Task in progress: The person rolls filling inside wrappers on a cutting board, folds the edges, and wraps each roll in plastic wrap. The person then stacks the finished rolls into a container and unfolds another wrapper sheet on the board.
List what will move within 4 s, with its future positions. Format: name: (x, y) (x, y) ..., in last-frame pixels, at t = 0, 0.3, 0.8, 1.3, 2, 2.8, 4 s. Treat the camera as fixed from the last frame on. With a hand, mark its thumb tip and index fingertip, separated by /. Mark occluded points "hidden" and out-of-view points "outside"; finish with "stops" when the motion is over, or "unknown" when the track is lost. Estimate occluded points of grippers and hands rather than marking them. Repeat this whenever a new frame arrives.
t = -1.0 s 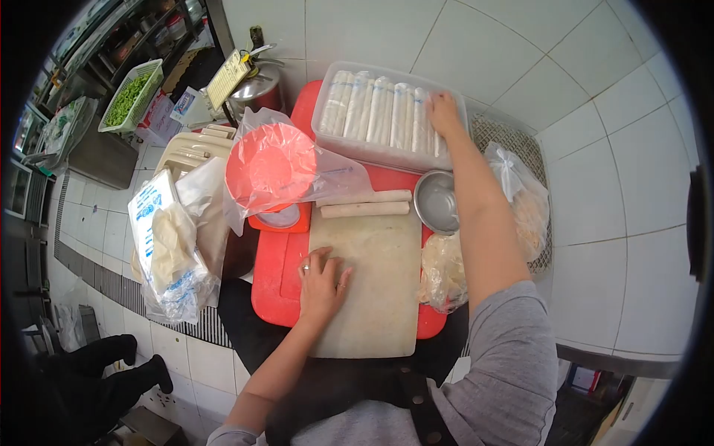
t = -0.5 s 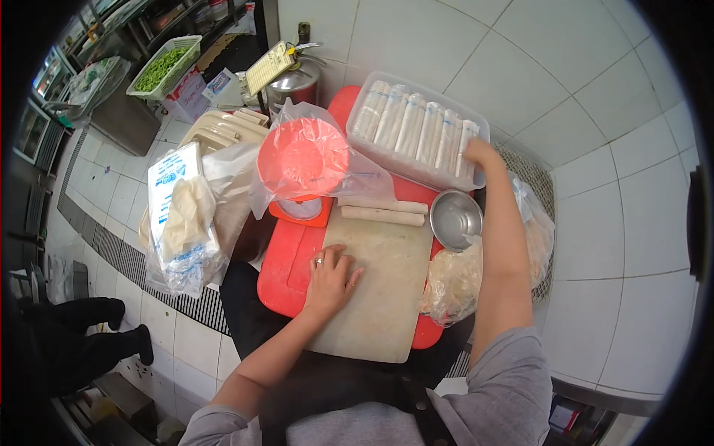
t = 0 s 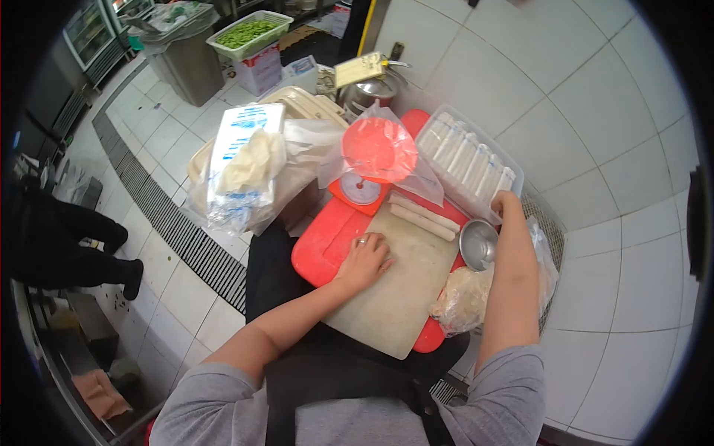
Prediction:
thin pale wrapper sheet: (252, 163) (252, 163) (266, 151) (354, 245) (406, 285) (394, 279) (427, 269)
left hand: (391, 262)/(384, 251) (389, 259)/(384, 249) (259, 163)/(243, 146) (344, 243)/(360, 236) (392, 294)/(392, 281) (356, 257)/(353, 241) (337, 266)/(338, 264)
right hand: (496, 213)/(496, 214) (495, 207)/(498, 203) (417, 332)/(421, 324) (380, 276)/(390, 250) (442, 291)/(423, 282) (439, 284)/(442, 286) (505, 265)/(497, 248)

